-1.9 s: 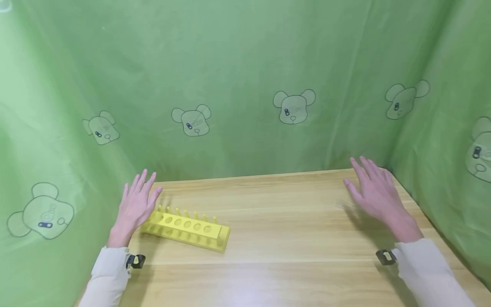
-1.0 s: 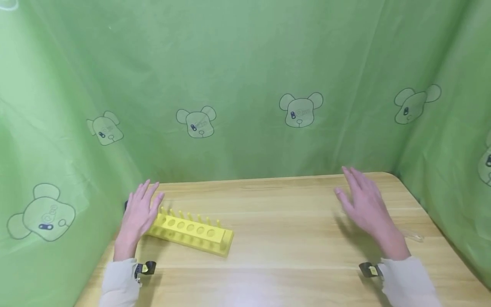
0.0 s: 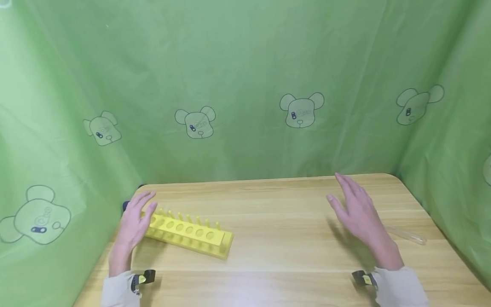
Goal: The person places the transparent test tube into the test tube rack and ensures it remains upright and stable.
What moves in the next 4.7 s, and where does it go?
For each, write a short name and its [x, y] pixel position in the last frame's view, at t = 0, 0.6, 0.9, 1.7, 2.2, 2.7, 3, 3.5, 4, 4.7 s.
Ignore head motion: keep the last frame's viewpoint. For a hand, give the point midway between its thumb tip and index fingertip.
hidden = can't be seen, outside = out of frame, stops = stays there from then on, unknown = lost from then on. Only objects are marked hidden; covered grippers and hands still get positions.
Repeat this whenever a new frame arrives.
left hand: [169, 198] [171, 209] [172, 214] [173, 221] stops
right hand: [343, 184] [334, 187] [330, 188] [315, 194] [303, 201] [288, 206] [281, 209] [272, 213] [259, 218] [243, 223]

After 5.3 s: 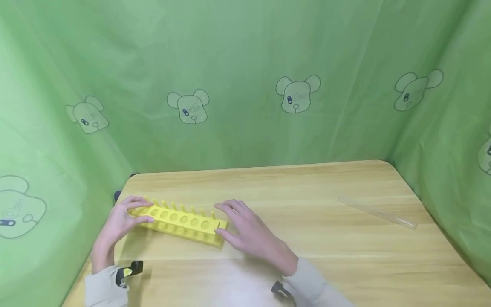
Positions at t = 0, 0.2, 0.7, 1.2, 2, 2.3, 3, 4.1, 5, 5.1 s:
right hand: [228, 216] [225, 217] [215, 222] [212, 224] [211, 224] [210, 223] [211, 223] [218, 219] [221, 217] [222, 216]

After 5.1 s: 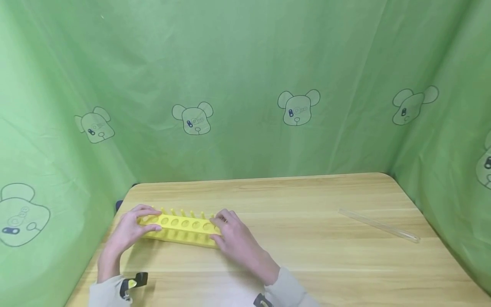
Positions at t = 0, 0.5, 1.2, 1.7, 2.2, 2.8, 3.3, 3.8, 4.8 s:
yellow test tube rack: [185, 229] [186, 227] [187, 226] [187, 225] [189, 224] [192, 222] [193, 220] [195, 219] [200, 216]
right hand: [223, 226] [225, 224] [228, 221] [229, 219] [232, 217] [235, 215] [238, 213] [240, 212] [245, 208]

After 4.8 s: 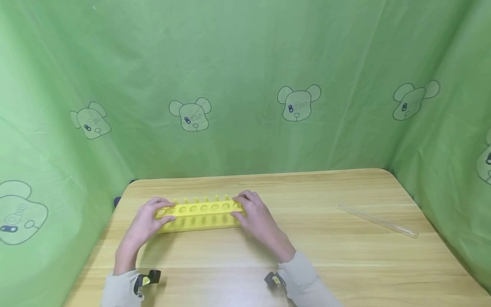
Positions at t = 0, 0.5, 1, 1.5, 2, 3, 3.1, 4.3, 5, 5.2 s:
yellow test tube rack: [199, 213] [202, 213] [206, 211] [208, 210] [211, 210] [216, 209] [217, 209] [229, 207] [235, 205] [237, 205]
left hand: [188, 210] [190, 210] [194, 208] [197, 208] [200, 208] [205, 207] [206, 207] [218, 204] [225, 202] [227, 202]
right hand: [245, 205] [247, 204] [251, 203] [253, 202] [256, 202] [261, 201] [262, 201] [273, 199] [280, 198] [282, 197]

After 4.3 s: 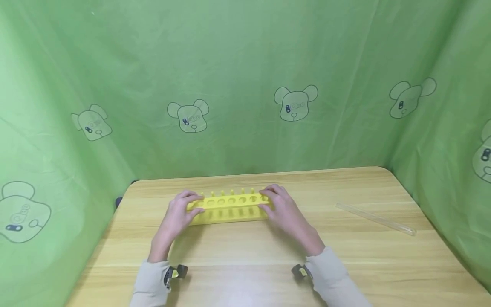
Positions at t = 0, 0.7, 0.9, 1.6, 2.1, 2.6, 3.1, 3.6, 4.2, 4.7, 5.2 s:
yellow test tube rack: [227, 206] [234, 205] [235, 205] [242, 204] [247, 202] [252, 203] [257, 203] [261, 202] [263, 202] stops
left hand: [217, 203] [224, 202] [225, 201] [231, 200] [237, 199] [241, 199] [247, 199] stops
right hand: [271, 198] [278, 197] [280, 196] [286, 196] [292, 195] [297, 195] [302, 195] [305, 194] [307, 194] [317, 188] [329, 185]

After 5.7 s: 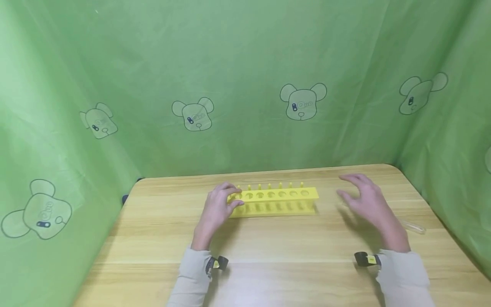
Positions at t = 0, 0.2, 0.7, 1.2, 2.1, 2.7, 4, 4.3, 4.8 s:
right hand: [349, 183] [352, 184] [358, 186] [360, 188] [361, 192] [360, 195] [359, 199] stops

